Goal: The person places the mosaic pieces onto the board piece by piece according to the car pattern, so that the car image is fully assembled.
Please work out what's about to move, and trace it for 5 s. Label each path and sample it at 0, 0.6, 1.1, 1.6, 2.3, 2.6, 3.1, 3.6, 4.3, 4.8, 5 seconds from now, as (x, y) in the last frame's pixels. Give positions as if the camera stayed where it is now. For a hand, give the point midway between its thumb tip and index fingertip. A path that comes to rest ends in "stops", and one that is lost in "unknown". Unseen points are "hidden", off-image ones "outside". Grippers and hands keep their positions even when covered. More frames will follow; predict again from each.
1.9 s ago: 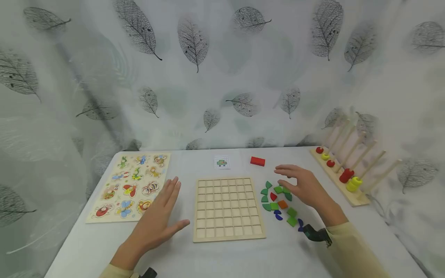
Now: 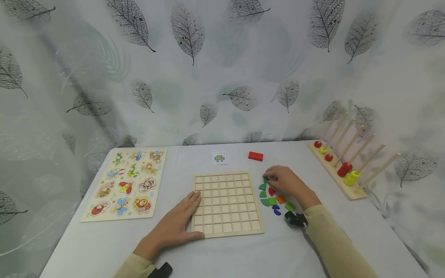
dark green quarter-circle mosaic piece: (266, 180) (266, 180) (266, 178) (262, 176) (253, 174) (249, 175) (242, 176) (236, 178) (227, 181) (222, 184) (220, 186)
right hand: (267, 180) (269, 181) (268, 178) (265, 177) (255, 176) (251, 177) (244, 177) (238, 179) (230, 183) (224, 185) (222, 187)

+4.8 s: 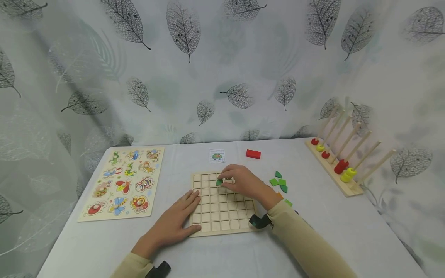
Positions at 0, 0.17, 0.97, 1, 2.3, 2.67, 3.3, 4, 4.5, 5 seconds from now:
dark green quarter-circle mosaic piece: (219, 182) (217, 184) (213, 190) stops
right hand: (221, 184) (219, 185) (215, 190) (215, 190) (215, 192) (216, 191) (234, 182) (252, 174) (262, 174) (273, 173)

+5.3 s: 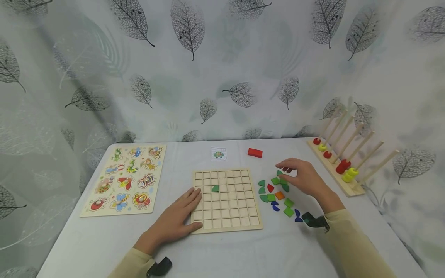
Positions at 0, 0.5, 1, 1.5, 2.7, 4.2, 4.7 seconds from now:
light green square mosaic piece: (275, 181) (275, 181) (275, 181) (275, 181) (275, 179) (267, 176) (261, 176)
right hand: (280, 172) (282, 176) (279, 179) (278, 181) (277, 181) (268, 178) (263, 178)

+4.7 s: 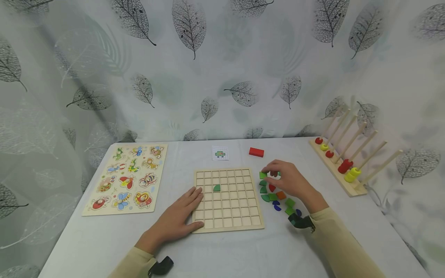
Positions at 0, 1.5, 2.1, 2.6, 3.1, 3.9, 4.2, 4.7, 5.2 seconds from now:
light green square mosaic piece: (263, 175) (245, 178) (238, 178) (232, 181) (228, 181) (225, 185) stops
right hand: (264, 178) (247, 180) (240, 181) (234, 183) (229, 184) (226, 187) stops

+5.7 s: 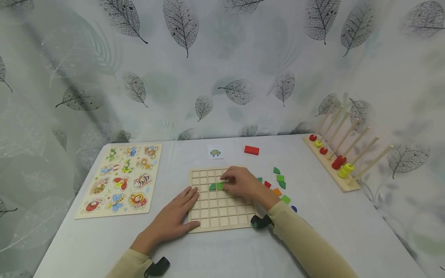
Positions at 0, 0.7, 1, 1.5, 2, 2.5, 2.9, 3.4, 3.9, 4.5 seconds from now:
right hand: (224, 184) (245, 171) (259, 168) (269, 165) (277, 163) (280, 165) (281, 168) (278, 170) stops

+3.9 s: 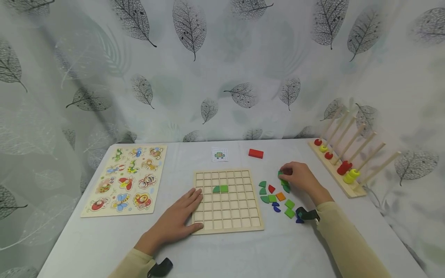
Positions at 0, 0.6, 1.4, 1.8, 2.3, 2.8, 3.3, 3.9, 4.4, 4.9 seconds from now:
dark green quarter-circle mosaic piece: (280, 173) (280, 172) (278, 171) (276, 170) (274, 171) (271, 172) (266, 174) (260, 176) (252, 178) (247, 179)
right hand: (281, 174) (282, 174) (279, 173) (278, 173) (275, 173) (271, 174) (267, 175) (260, 178) (254, 180) (248, 181)

